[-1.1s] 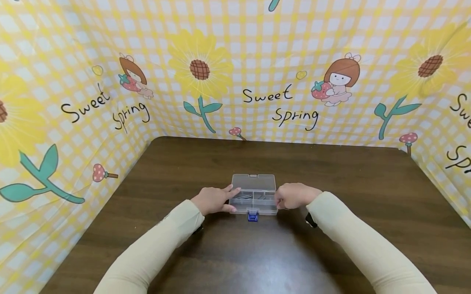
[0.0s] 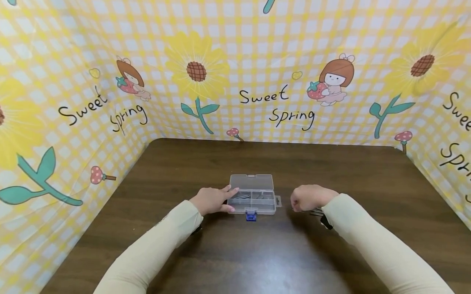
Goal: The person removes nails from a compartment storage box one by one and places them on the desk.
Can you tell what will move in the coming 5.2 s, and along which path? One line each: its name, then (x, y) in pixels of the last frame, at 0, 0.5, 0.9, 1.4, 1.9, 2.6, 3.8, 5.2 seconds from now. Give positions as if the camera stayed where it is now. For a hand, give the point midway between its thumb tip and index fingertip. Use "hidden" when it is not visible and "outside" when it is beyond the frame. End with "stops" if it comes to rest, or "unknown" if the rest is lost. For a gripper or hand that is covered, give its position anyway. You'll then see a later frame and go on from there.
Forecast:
right hand: (292, 207) (289, 206) (292, 208) (300, 214) (304, 214) (309, 216) (309, 218) (294, 205)

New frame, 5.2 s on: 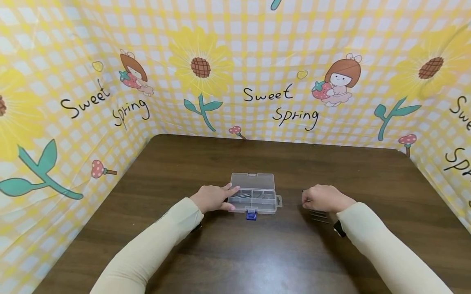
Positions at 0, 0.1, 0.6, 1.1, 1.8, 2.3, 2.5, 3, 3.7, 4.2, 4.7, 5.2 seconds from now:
right hand: (296, 205) (293, 205) (274, 198) (261, 194) (257, 196) (258, 195) (258, 195) (260, 195) (259, 194) (263, 193) (269, 192) (276, 190)

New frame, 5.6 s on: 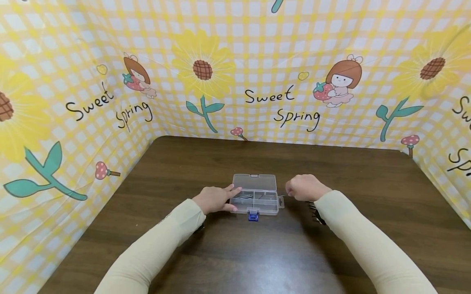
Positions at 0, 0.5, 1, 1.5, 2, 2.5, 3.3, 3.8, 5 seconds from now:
small thin metal nail: (286, 195) (297, 196) (308, 196) (320, 197) (332, 198) (333, 196) (331, 198) (332, 198) hidden
right hand: (283, 193) (295, 193) (307, 194) (316, 194) (328, 198) (329, 196) (328, 197) (328, 198) (310, 192)

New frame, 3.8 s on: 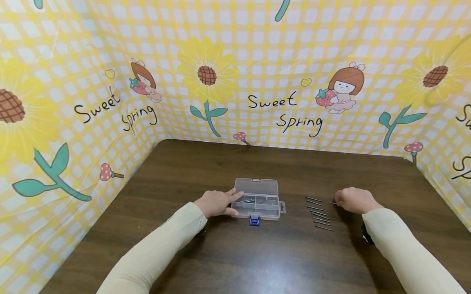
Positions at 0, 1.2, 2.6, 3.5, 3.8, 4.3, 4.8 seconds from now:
right hand: (330, 203) (313, 197) (263, 200) stops

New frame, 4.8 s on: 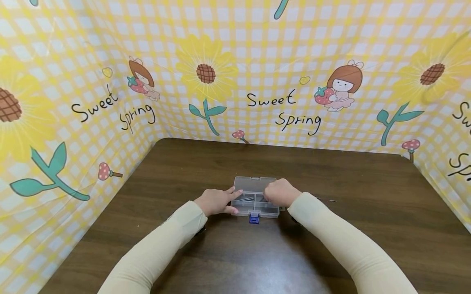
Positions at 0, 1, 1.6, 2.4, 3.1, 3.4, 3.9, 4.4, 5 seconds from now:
right hand: (264, 196) (263, 196) (272, 194) (283, 193) (303, 194) (311, 193) (322, 196) (332, 198) (332, 202)

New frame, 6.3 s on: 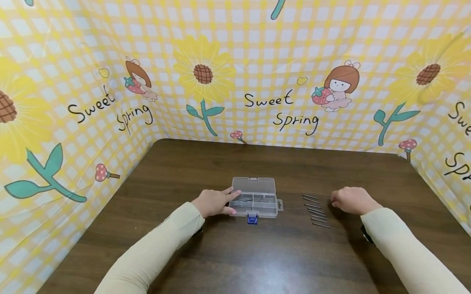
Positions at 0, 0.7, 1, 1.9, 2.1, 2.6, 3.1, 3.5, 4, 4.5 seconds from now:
right hand: (324, 204) (317, 200) (310, 199) (286, 192) (276, 191) (259, 197) stops

